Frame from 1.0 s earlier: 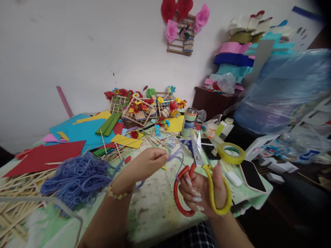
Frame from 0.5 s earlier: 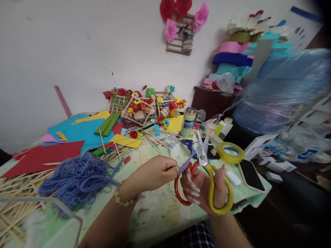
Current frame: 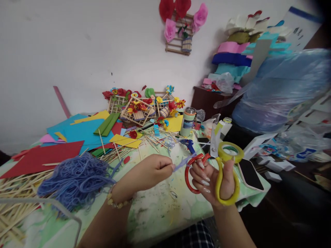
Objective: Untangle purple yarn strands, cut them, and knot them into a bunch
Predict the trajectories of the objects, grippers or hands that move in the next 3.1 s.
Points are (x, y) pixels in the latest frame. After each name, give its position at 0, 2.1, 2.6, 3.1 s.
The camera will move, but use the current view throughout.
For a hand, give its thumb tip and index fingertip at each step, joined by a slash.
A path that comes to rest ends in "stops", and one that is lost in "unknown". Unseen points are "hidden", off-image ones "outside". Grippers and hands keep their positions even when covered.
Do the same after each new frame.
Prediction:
red and yellow handled scissors: (213, 164) (191, 170) stops
bunch of purple yarn strands: (182, 163) (138, 166) (167, 188) (175, 207)
right hand: (232, 160)/(203, 169) (138, 97)/(136, 100) (177, 108)/(176, 112) (185, 143)/(166, 151)

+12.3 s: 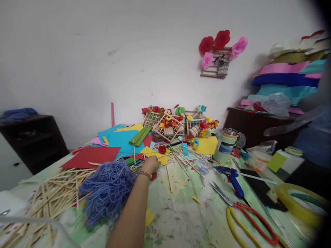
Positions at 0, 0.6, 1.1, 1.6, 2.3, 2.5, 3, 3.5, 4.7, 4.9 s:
bunch of purple yarn strands: hidden hidden (200, 197) (189, 197) (190, 200) (189, 201) (182, 204) (181, 202) (210, 243) (192, 218)
left hand: (161, 162)/(158, 160) (159, 159)/(156, 157) (175, 143)/(177, 153) (173, 139)/(176, 144) (154, 134)/(160, 134) (152, 133)/(157, 133) (153, 131)/(156, 133) (181, 149)/(177, 156) (220, 218)/(207, 222) (194, 192)/(187, 185)

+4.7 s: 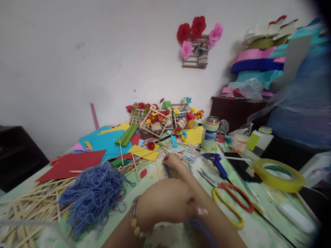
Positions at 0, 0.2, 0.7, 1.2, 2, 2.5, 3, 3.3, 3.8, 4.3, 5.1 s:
bunch of purple yarn strands: (197, 224) (182, 206) (181, 200) (181, 199) (179, 195) (179, 193) (180, 196) (179, 197) (180, 195) (180, 196) (183, 202)
pale green bottle with steel rim: (210, 133) (210, 133) (210, 133) (210, 133) (210, 133) (210, 133) (184, 136) (166, 139) (174, 133) (175, 148) (175, 151)
left hand: (200, 201)/(191, 206) (180, 181)/(174, 176) (177, 179)/(172, 169) (177, 178)/(169, 168) (176, 178)/(166, 167) (177, 178)/(166, 168) (177, 177)/(167, 167) (177, 178)/(167, 168) (177, 177)/(167, 167) (177, 178)/(166, 168) (176, 179)/(164, 168)
right hand: (162, 161)/(163, 160) (162, 158)/(163, 157) (168, 150)/(168, 150) (176, 143)/(173, 144) (203, 127)/(221, 129) (203, 125)/(219, 124) unknown

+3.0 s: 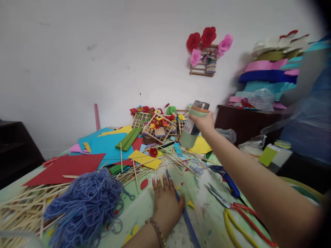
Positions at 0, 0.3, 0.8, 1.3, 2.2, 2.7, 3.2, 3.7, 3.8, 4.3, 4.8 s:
bunch of purple yarn strands: (186, 216) (186, 217) (186, 215) (186, 216) (190, 224) (190, 224) (189, 224) (191, 228) (191, 230) outside outside
pale green bottle with steel rim: (191, 145) (172, 146) (180, 140) (181, 157) (181, 160) (198, 136) (228, 142) (229, 148) stops
yellowish tape roll: (303, 189) (303, 189) (303, 189) (303, 189) (303, 189) (303, 189) (303, 189) (303, 189) (303, 189) (302, 200) outside
left hand: (183, 192)/(171, 179) (183, 193)/(171, 179) (183, 192)/(171, 179) (182, 193)/(170, 179) (181, 194)/(168, 179) (181, 194)/(169, 179) (180, 194)/(170, 179) (181, 194)/(170, 180) (181, 194)/(170, 180) (181, 194)/(170, 180) (184, 200)/(179, 188)

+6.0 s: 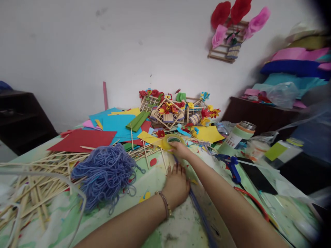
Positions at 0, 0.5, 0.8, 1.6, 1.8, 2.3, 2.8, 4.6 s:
bunch of purple yarn strands: (198, 207) (198, 207) (198, 210) (202, 224) (199, 220) (202, 232) (202, 231) (235, 226)
left hand: (190, 179)/(184, 167) (187, 181)/(180, 169) (174, 167)/(177, 164) (186, 160)/(183, 158) (185, 162)/(182, 162) (187, 177)/(185, 179) (185, 177)/(185, 173) outside
right hand: (169, 150)/(166, 144) (171, 148)/(169, 144) (179, 161)/(179, 160) (196, 165)/(195, 162) (194, 165)/(190, 158) (202, 165)/(196, 159) (199, 177)/(199, 174) (222, 138)/(208, 138)

